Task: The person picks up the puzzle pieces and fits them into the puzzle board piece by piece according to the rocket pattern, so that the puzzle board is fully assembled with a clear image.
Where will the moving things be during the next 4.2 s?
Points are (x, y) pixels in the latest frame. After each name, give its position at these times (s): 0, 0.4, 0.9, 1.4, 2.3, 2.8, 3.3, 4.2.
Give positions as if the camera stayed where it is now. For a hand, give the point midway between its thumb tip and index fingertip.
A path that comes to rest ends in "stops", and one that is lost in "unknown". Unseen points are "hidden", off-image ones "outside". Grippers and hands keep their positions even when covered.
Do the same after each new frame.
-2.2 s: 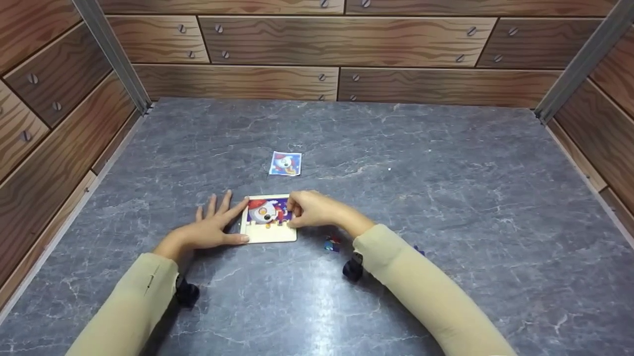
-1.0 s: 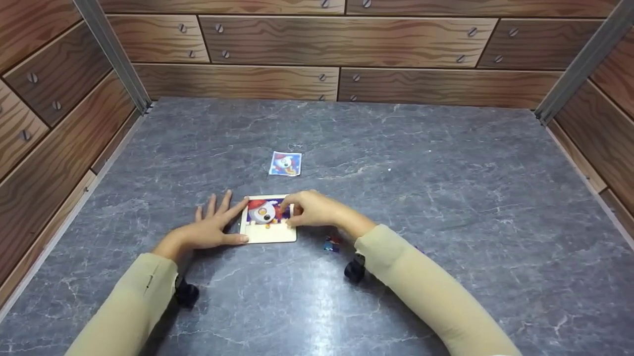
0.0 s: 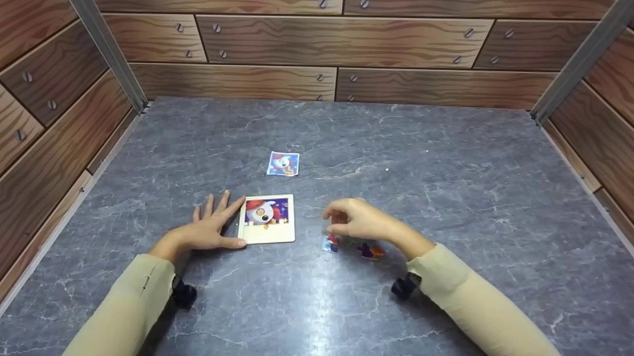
blue and red puzzle piece: (330, 243) (330, 243) (330, 243) (327, 244) (315, 235) (306, 231) (289, 230) (263, 228)
right hand: (335, 229) (343, 241) (344, 249) (341, 250) (330, 242) (320, 239) (305, 236) (280, 235)

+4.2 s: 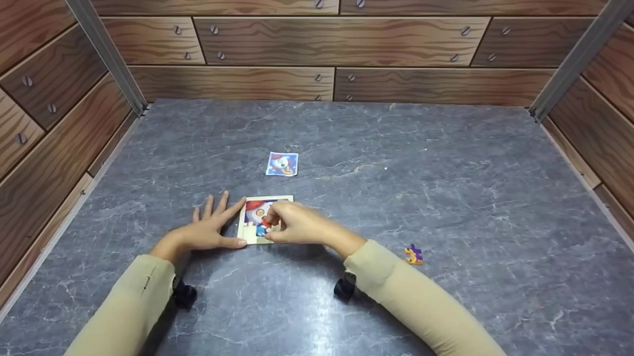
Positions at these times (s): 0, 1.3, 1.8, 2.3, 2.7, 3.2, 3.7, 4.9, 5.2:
blue and red puzzle piece: (263, 228) (249, 231) stops
right hand: (279, 235) (267, 237) (261, 237) (262, 236) (264, 238) (272, 236) (300, 232) (375, 238) (381, 248)

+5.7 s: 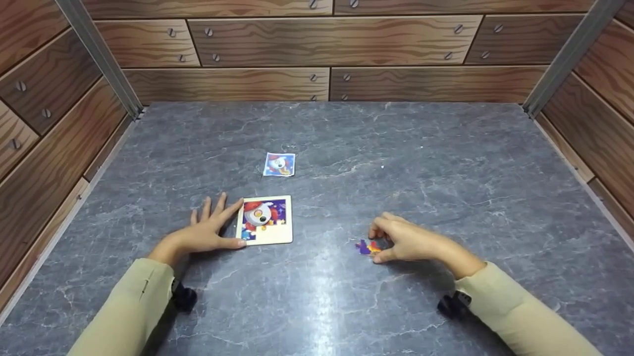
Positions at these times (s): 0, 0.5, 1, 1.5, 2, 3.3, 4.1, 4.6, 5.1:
purple and orange puzzle piece: (369, 247) (367, 247) (367, 246) (363, 244) (357, 240) (319, 228) (289, 225) (270, 225) (265, 232)
right hand: (379, 253) (379, 252) (379, 250) (378, 249) (372, 244) (334, 235) (305, 231) (287, 231) (284, 235)

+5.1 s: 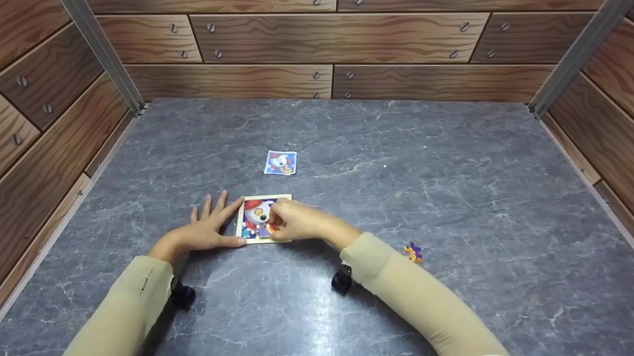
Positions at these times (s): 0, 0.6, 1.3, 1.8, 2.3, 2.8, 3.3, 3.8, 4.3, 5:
right hand: (284, 234) (275, 235) (278, 229) (296, 228) (318, 228) (342, 226) (369, 228) (394, 232) (417, 246) (422, 258)

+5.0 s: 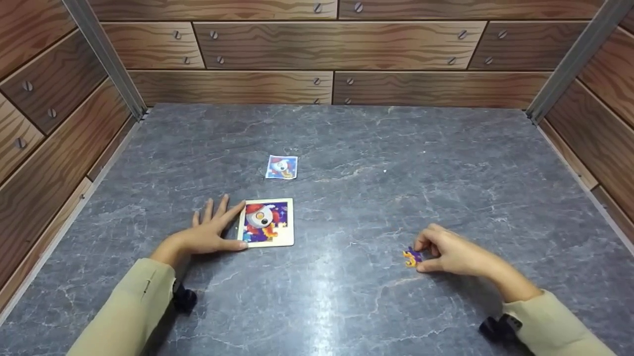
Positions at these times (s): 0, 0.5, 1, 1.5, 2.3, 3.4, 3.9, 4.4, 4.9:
yellow and purple puzzle piece: (412, 257) (412, 256) (404, 249) (391, 244) (366, 238) (315, 228) (291, 231) (282, 233) (280, 234)
right hand: (422, 262) (423, 262) (415, 256) (403, 251) (378, 246) (329, 235) (308, 236) (298, 238) (296, 236)

